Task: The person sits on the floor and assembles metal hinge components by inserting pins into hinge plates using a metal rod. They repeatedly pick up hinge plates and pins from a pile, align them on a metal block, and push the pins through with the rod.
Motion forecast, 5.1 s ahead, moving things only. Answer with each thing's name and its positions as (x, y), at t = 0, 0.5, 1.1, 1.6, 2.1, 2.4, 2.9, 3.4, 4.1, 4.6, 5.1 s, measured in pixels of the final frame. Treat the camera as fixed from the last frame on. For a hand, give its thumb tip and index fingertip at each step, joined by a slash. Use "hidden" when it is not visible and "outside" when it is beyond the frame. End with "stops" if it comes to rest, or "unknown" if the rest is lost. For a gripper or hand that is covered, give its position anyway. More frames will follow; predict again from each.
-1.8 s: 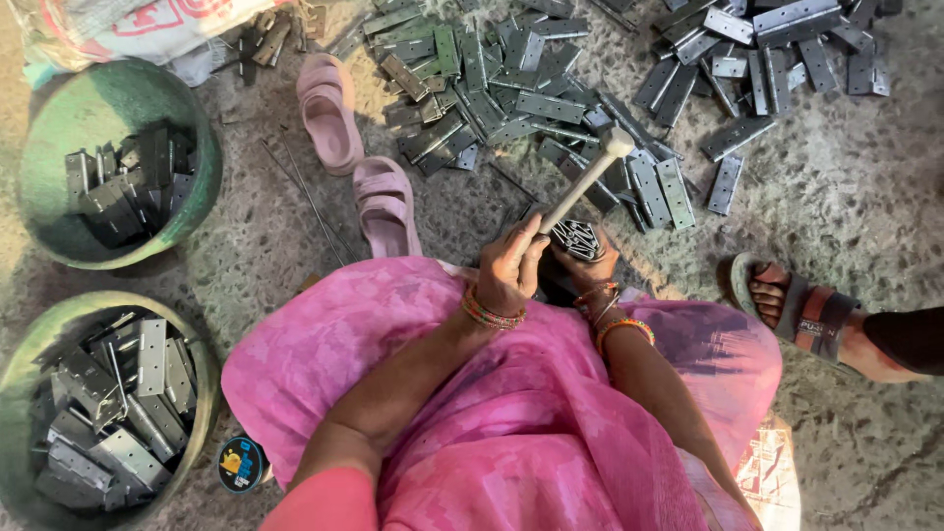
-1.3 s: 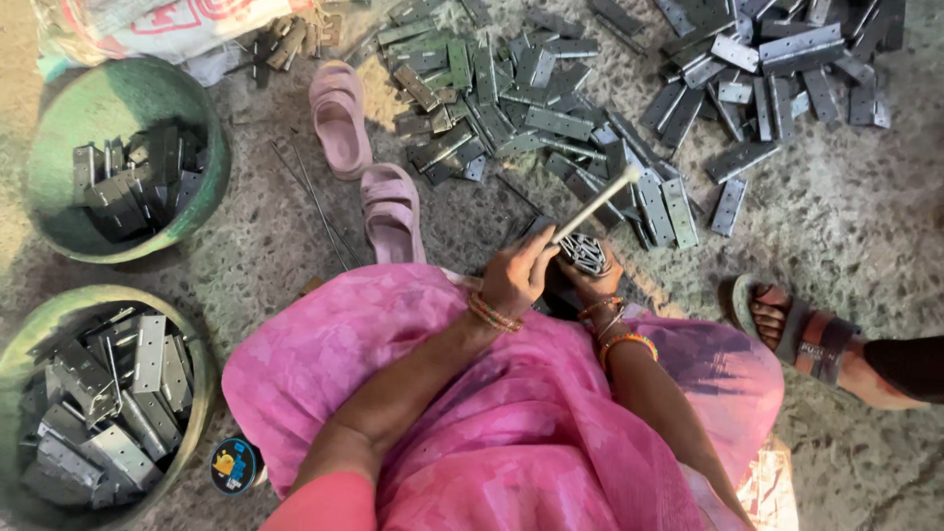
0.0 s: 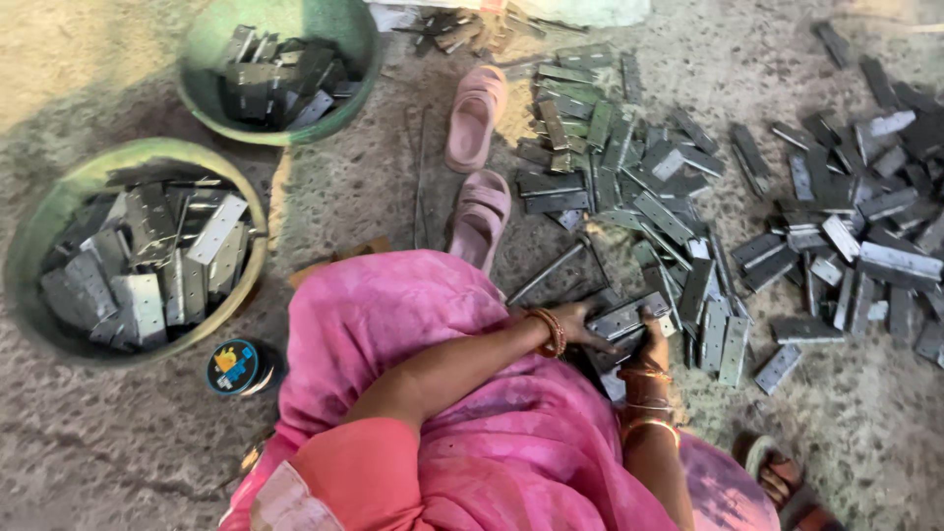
bunch of steel hinges: (630, 319) (462, 150) (292, 96) (280, 65) stops
bunch of steel hinges: hidden hidden hidden hidden hidden (560, 120) (569, 120) (579, 94) (579, 118) (576, 130) (572, 152)
left hand: (615, 353)/(608, 303) (446, 191)/(443, 185) (283, 116)/(279, 121) (442, 160)/(421, 136) (570, 136)/(538, 123) (566, 145)/(539, 131) (583, 140)/(605, 109) (600, 123)/(573, 77) (595, 145)/(581, 92) (581, 152)/(564, 127) (578, 167)/(572, 138)
right hand: (649, 306)/(635, 298) (427, 132)/(433, 128) (258, 84)/(290, 43) (543, 222)/(551, 214) (598, 309)/(609, 305) (595, 316)/(604, 312) (595, 321)/(604, 315) (597, 334)/(607, 328) (596, 329)/(603, 321) (597, 327)/(604, 320) (602, 315)/(609, 308)

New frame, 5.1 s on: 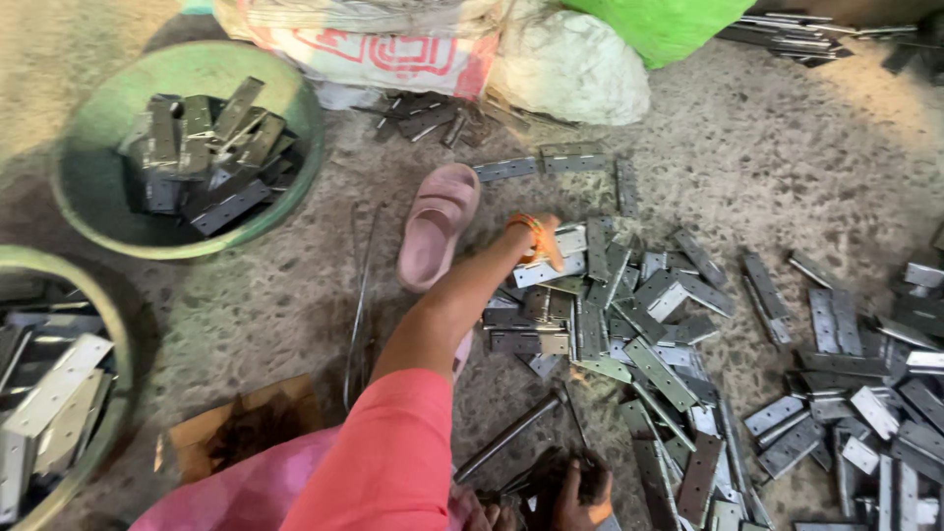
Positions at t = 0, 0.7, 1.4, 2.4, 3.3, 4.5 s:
bunch of steel hinges: (553, 254) (564, 283) (545, 299) (546, 367) (595, 525) outside
left hand: (559, 275)/(554, 236) (556, 297)/(569, 264) (526, 342)/(537, 261) (550, 407)/(528, 321) outside/(609, 483) outside/(619, 496)
right hand: (580, 458)/(589, 448) (577, 419)/(588, 408) (551, 371)/(563, 354) (535, 390)/(576, 360) outside/(617, 511) outside/(623, 528)

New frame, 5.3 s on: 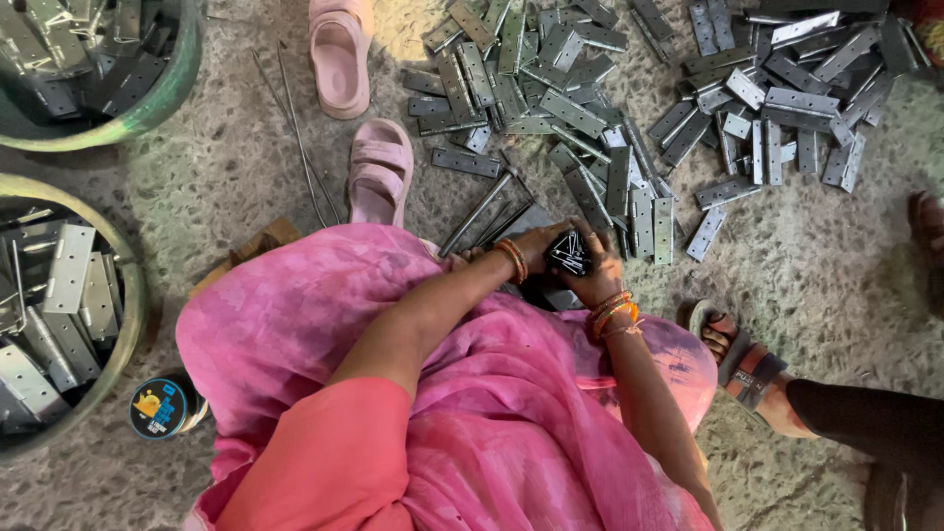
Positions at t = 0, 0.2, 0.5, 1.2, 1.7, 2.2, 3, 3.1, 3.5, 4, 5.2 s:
small metal hammer: (476, 211) (476, 211) (483, 203) (537, 183) (541, 231) (537, 264) (535, 261) (527, 260) (535, 269) (536, 270) (503, 197)
left hand: (561, 273)/(575, 216) (556, 266)/(575, 218) (455, 201)/(455, 200) (500, 215)/(491, 211) (497, 266)/(492, 262) (493, 289)/(486, 279) (488, 287)/(488, 262) (484, 293)/(482, 275) (490, 300)/(488, 280) (492, 295)/(491, 275) (574, 279)/(573, 213)
right hand: (553, 270)/(575, 216) (547, 263)/(577, 219) (546, 262)/(571, 221) (546, 265)/(561, 225) (542, 265)/(552, 226) (541, 267)/(560, 223) (543, 268)/(561, 226) (543, 266)/(561, 226) (544, 267)/(559, 235) (548, 268)/(561, 232) (646, 235)/(617, 216)

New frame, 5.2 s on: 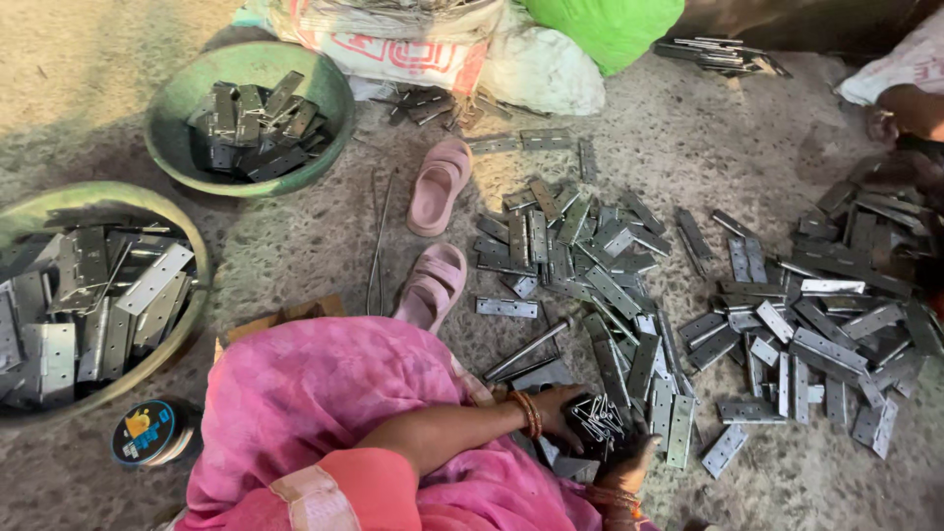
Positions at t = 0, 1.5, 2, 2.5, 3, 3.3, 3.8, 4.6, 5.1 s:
bunch of steel hinges: (597, 423) (302, 113) (262, 115) stops
bunch of steel hinges: hidden hidden hidden (513, 289) (527, 285) (549, 374) (566, 372) (577, 395) (571, 393)
left hand: (581, 452)/(595, 385) (284, 101)/(296, 144) (481, 233)/(464, 228) (523, 261)/(497, 243) (536, 299)/(528, 281) (524, 385)/(533, 366) (555, 368)/(553, 355) (538, 247)/(516, 230) (524, 262)/(498, 235)
right hand: (663, 432)/(637, 403) (386, 139)/(379, 104) (611, 370)/(584, 363) (649, 416)/(617, 402) (596, 370)/(582, 372) (566, 374)/(555, 380) (574, 373)/(564, 368) (595, 386)/(596, 385) (590, 381)/(583, 384)

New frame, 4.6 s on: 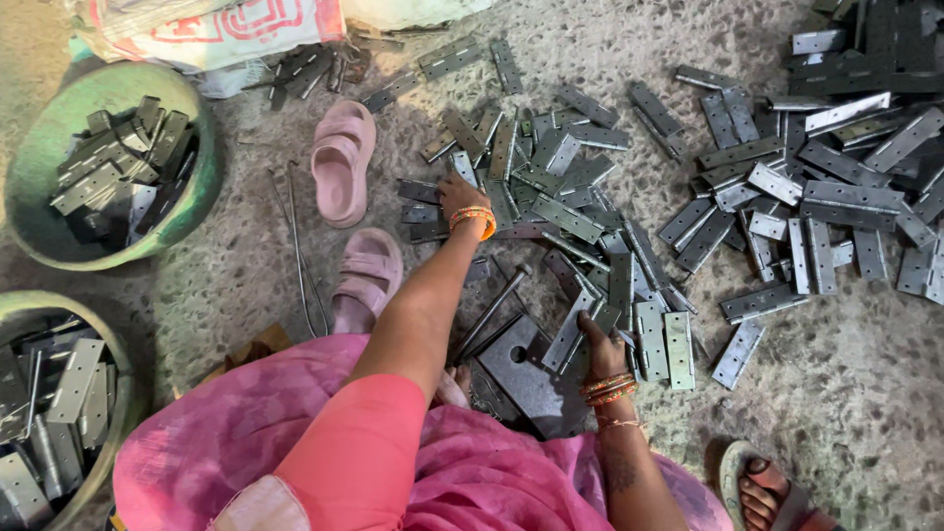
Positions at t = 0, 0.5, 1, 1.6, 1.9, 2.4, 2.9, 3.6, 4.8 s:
left hand: (483, 184)/(452, 174) (475, 205)/(439, 184) (497, 304)/(504, 287) (539, 313)/(532, 306) (498, 215)/(476, 212) (482, 187)/(472, 176) (484, 251)/(478, 251) (500, 241)/(468, 222) (439, 226)/(435, 204)
right hand: (585, 316)/(589, 312) (580, 312)/(577, 314) (587, 306)/(585, 311) (618, 306)/(573, 296) (574, 318)/(577, 312) (586, 305)/(577, 303) (588, 288)/(575, 295) (585, 318)/(595, 310) (580, 320)/(591, 307)

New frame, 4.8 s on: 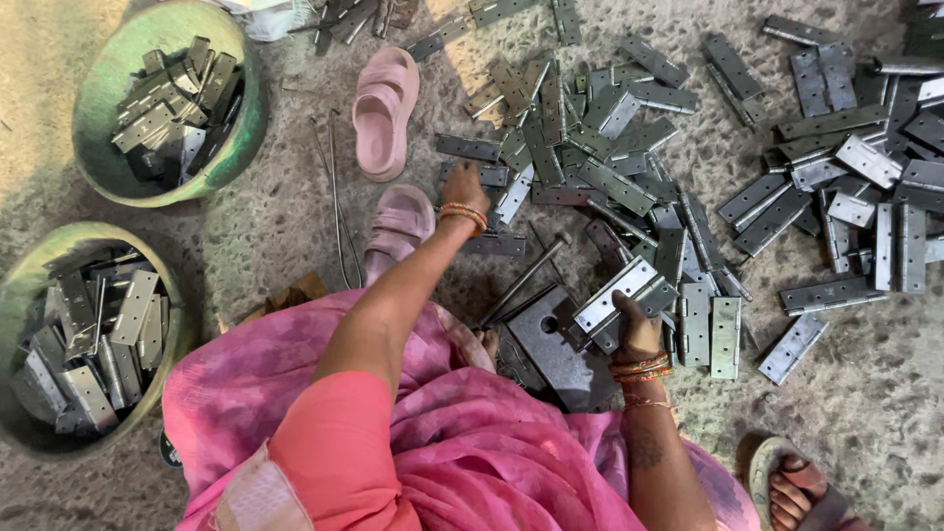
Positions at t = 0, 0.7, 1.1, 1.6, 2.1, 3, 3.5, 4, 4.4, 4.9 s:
bunch of steel hinges: (619, 299) (611, 303) (614, 294) (621, 292) (609, 292) (586, 304) (543, 255) (209, 91) (197, 103) (197, 103)
left hand: (480, 186)/(477, 162) (475, 181)/(478, 174) (479, 179)/(485, 174) (605, 325)/(599, 302) (578, 320)/(582, 271) (587, 328)/(586, 290) (544, 275)/(529, 268) (254, 89)/(260, 97) (460, 154)/(467, 135) (461, 181)/(455, 161)
right hand: (619, 295)/(633, 283) (614, 302)/(620, 297) (617, 288)/(621, 282) (635, 280)/(614, 276) (588, 301)/(597, 279) (595, 305)/(611, 292) (611, 277)/(589, 269) (587, 307)/(578, 296) (585, 317)/(577, 303) (578, 316)/(569, 301)

